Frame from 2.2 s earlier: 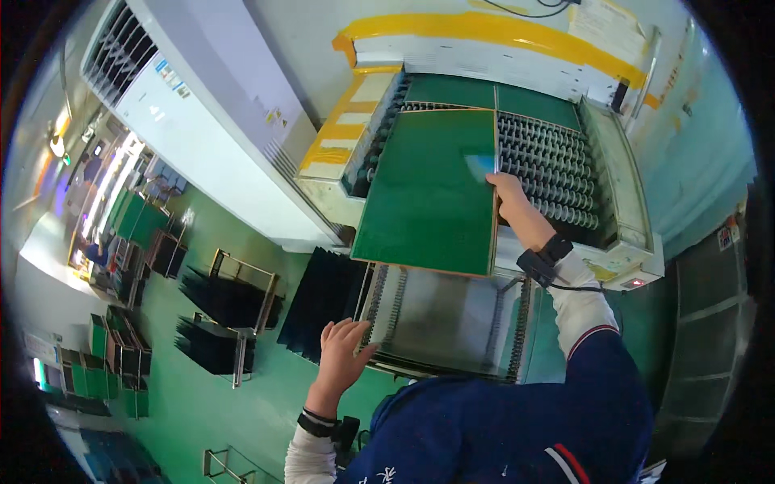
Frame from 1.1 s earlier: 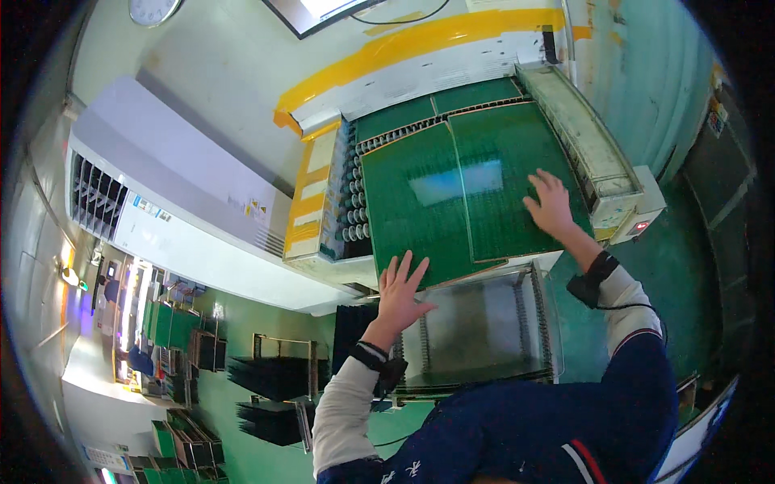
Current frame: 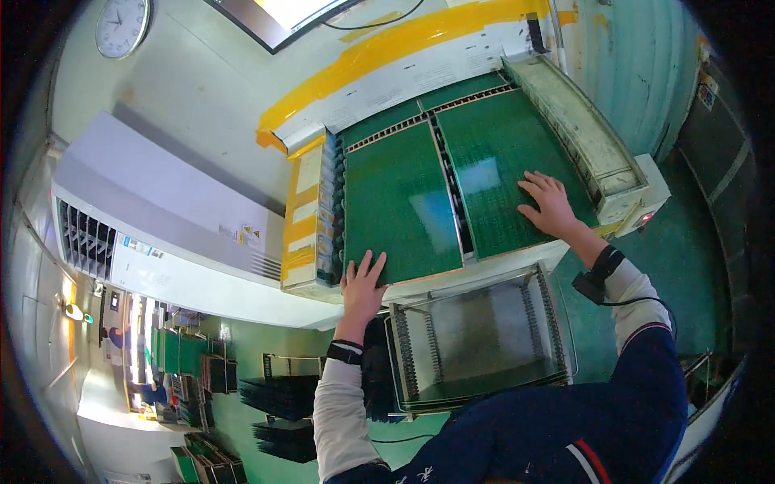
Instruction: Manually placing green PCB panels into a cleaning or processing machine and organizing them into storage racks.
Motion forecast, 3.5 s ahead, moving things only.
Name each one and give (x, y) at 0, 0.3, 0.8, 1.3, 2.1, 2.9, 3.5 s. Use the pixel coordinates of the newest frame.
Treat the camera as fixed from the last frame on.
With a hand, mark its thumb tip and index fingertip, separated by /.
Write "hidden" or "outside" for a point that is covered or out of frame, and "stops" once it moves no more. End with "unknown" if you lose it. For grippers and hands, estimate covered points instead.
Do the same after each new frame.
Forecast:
green PCB panel: (398, 203) (395, 199) (394, 196) (394, 193) (378, 190) stops
green PCB panel: (506, 167) (497, 167) (495, 164) (496, 162) (479, 146) stops
right hand: (524, 209)/(525, 183) (516, 207)/(515, 182) (513, 203)/(512, 178) (514, 198)/(512, 174) (466, 234)/(435, 207) (382, 365)/(331, 365) (387, 381)/(323, 370)

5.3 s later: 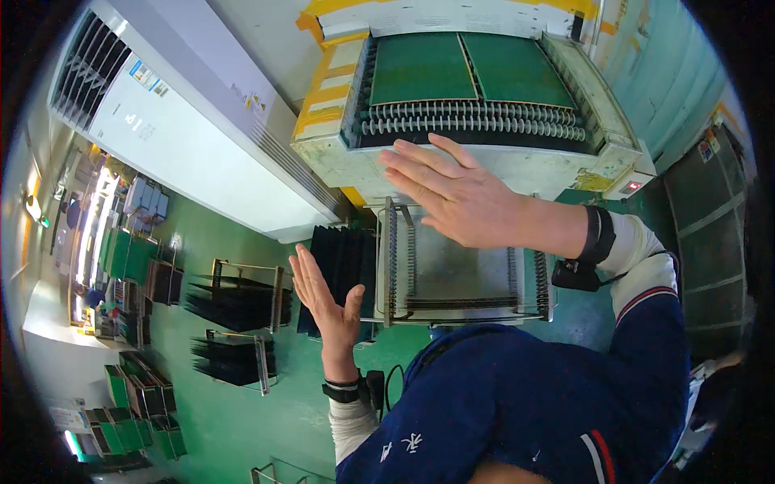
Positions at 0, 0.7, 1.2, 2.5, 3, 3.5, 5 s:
green PCB panel: hidden hidden hidden (440, 303) (441, 302) (445, 297) (440, 192)
green PCB panel: hidden hidden hidden (441, 301) (442, 299) (446, 294) (453, 187)
left hand: (366, 286)/(305, 253) (421, 274)/(375, 206) (399, 266)/(379, 268) (394, 317)/(388, 324) (400, 322)/(396, 329) (402, 313)/(398, 319) (400, 287)/(402, 280)
right hand: (433, 223)/(397, 173) (454, 238)/(460, 231) (491, 274)/(483, 268) (489, 296)/(491, 294) (493, 294)/(496, 292) (506, 287)/(514, 282) (497, 183)/(491, 187)

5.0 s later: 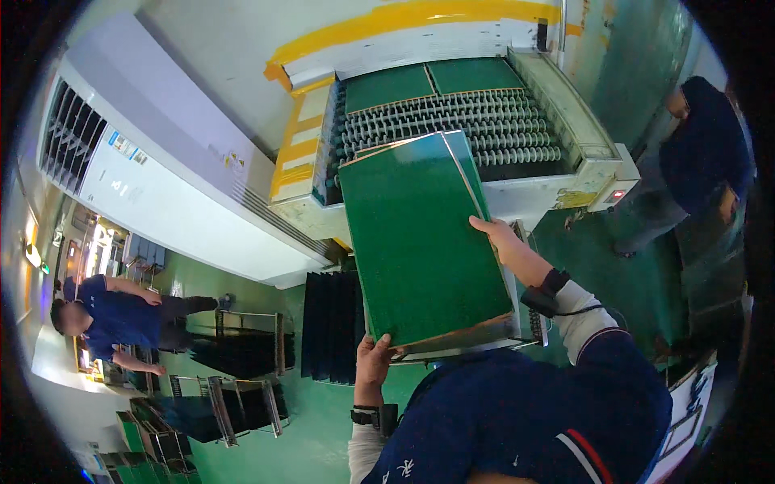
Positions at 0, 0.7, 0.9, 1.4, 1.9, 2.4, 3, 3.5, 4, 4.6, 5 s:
green PCB panel: (415, 240) (421, 222) (418, 221) (397, 190) (393, 173) (388, 168) (386, 166) (392, 162) (395, 156) (392, 146) (391, 136)
green PCB panel: (427, 232) (434, 215) (452, 203) (503, 165) (504, 157) (503, 152) (497, 146) (499, 142) (498, 137) (498, 133) (493, 129)
left hand: (386, 337)/(388, 329) (381, 311)/(384, 305) (365, 308)/(369, 301) (343, 263)/(347, 262) (331, 253)/(337, 250) (324, 247)/(329, 245) (327, 244)/(331, 242) (336, 236)/(338, 236) (343, 229)/(343, 226) (343, 213)/(346, 214) (337, 214)/(342, 217)
right hand: (473, 221)/(468, 224) (498, 238)/(479, 248) (513, 228)/(496, 236) (565, 193)/(550, 197) (544, 217)/(535, 219) (546, 206)/(539, 209) (545, 198)/(536, 199) (552, 194)/(546, 198) (549, 189)/(542, 193) (546, 179)/(539, 185) (535, 183)/(529, 193)

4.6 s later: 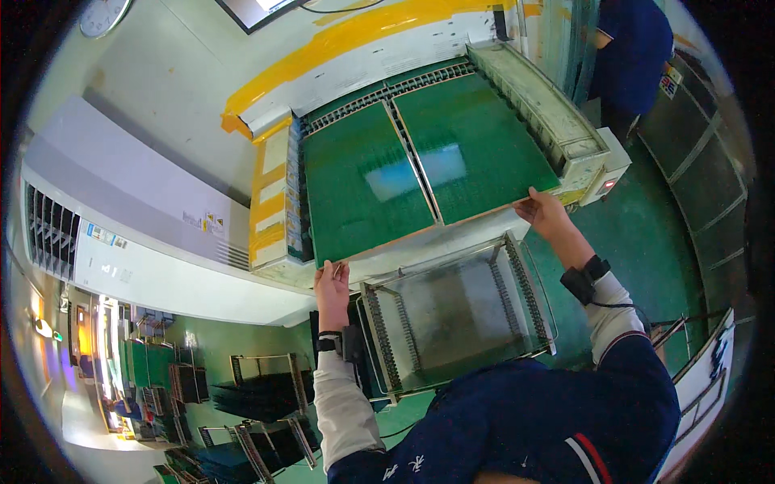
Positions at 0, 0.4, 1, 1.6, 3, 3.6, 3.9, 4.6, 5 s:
green PCB panel: (363, 181) (351, 125) stops
green PCB panel: (472, 145) (466, 143) (465, 128) (460, 124) (442, 95) stops
green PCB panel: hidden hidden hidden hidden (464, 374) (451, 378) (453, 377) (452, 374) (432, 273)
green PCB panel: hidden hidden hidden hidden (466, 372) (452, 375) (454, 374) (453, 371) (436, 267)
left hand: (326, 262)/(330, 262) (320, 265)/(326, 266) (356, 342)/(361, 340) (369, 397)/(371, 395) (393, 392)/(393, 390) (393, 389)/(393, 387) (390, 391)/(392, 387) (400, 387)/(407, 386) (414, 378)/(421, 374)
right hand: (532, 187)/(525, 194) (519, 194)/(515, 206) (474, 184)/(476, 160) (473, 175)/(473, 152) (453, 193)/(446, 170) (487, 370)/(483, 361) (490, 364)/(489, 361) (499, 361)/(496, 357) (497, 284)/(495, 279)

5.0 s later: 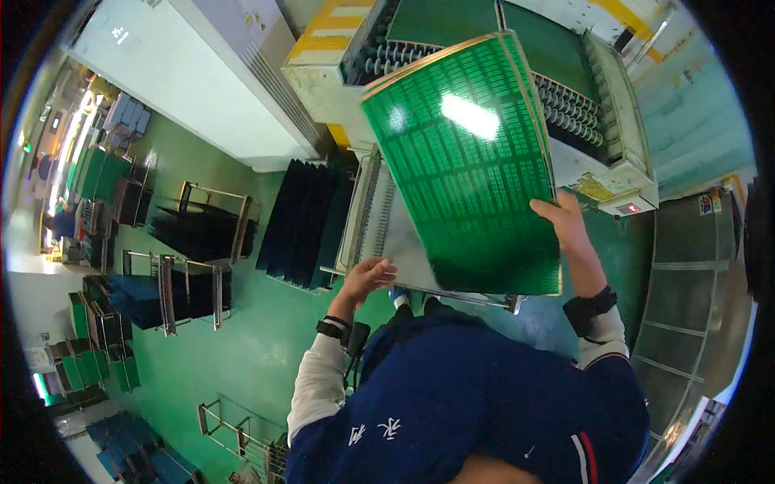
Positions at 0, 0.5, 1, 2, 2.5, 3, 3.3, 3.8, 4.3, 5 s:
green PCB panel: (466, 163) (446, 173) (454, 168) (435, 142) (431, 118) (431, 106) (435, 98) (436, 93) (437, 90) (435, 84)
green PCB panel: (472, 161) (454, 172) (466, 169) (530, 152) (553, 147) (552, 139) (554, 136) (554, 132) (554, 128) (554, 122)
left hand: (385, 262)/(389, 263) (380, 267)/(380, 260) (382, 257)/(383, 247) (345, 217)/(351, 209) (345, 191)/(351, 186) (352, 176)/(351, 167) (356, 166)/(356, 158) (358, 159)/(358, 150) (358, 155)/(358, 146) (359, 148)/(361, 140)
right hand: (533, 203)/(530, 199) (509, 181)/(503, 182) (515, 234)/(491, 237) (569, 235)/(562, 228) (593, 229)/(585, 220) (578, 218)/(574, 211) (580, 215)/(577, 209) (580, 208)/(576, 202) (582, 204)/(577, 198) (581, 196)/(578, 192)

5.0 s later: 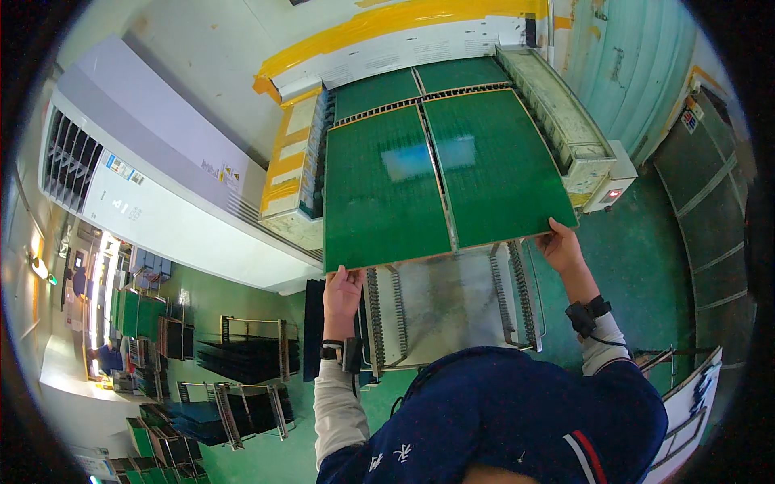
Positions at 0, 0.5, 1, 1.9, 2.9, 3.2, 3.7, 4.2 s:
green PCB panel: (384, 186) (384, 182) (384, 176) (382, 168) (377, 154) stops
green PCB panel: (498, 166) (496, 162) (495, 156) (490, 147) (482, 131) stops
left hand: (342, 268)/(341, 261) (341, 266)/(342, 259) (340, 258)/(342, 248) (339, 250)/(342, 244) (410, 368)/(410, 375) (418, 368)/(415, 376) (419, 373)/(415, 382) (425, 373)/(422, 382)
right hand: (552, 219)/(548, 217) (551, 219)/(548, 221) (549, 213)/(545, 218) (544, 202)/(541, 206) (537, 191)/(532, 194) (529, 186)/(520, 191) (500, 234)/(497, 239) (431, 250)/(432, 254)

